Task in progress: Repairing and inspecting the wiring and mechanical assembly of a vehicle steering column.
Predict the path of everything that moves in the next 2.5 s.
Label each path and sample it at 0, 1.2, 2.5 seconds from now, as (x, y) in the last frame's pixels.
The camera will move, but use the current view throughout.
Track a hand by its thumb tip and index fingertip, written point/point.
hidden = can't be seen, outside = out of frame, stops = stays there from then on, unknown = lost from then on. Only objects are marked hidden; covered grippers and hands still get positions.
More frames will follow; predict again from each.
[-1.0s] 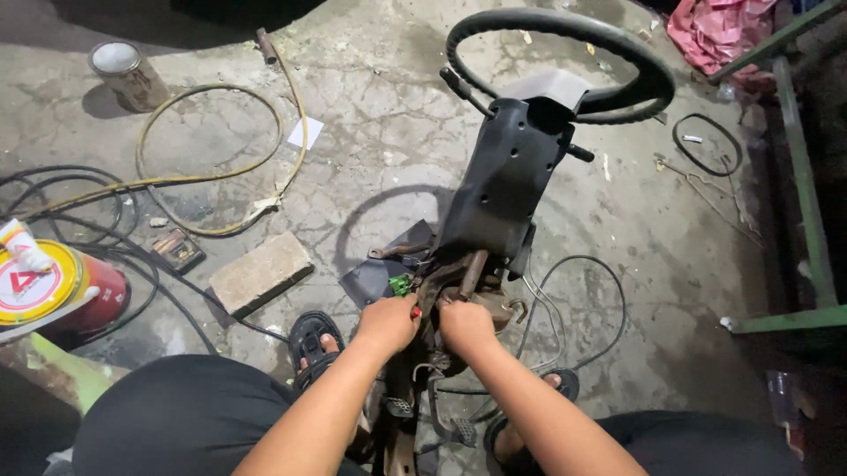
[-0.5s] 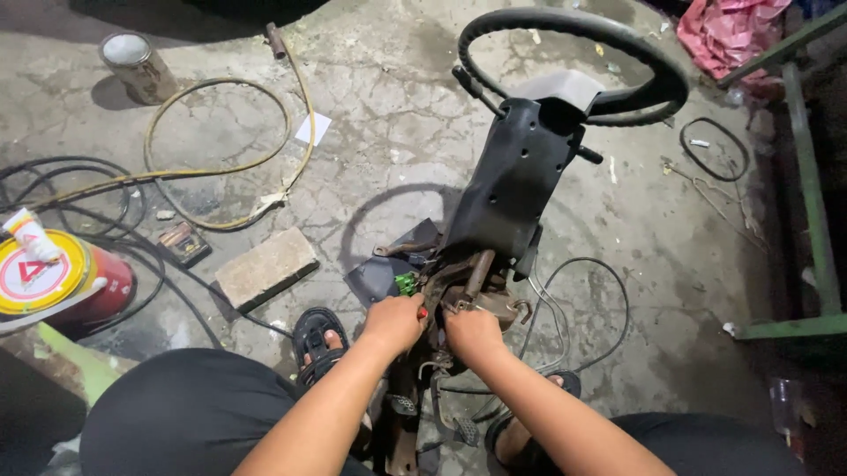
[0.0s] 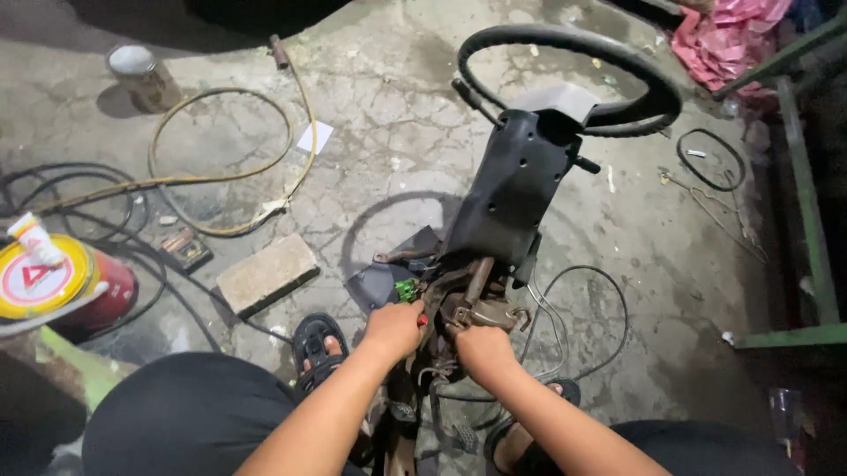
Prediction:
left hand: (424, 328)/(420, 310) (424, 327)/(422, 311) (450, 319)/(449, 317)
right hand: (468, 343)/(469, 352) (461, 335)/(451, 328) (490, 336)/(485, 328)

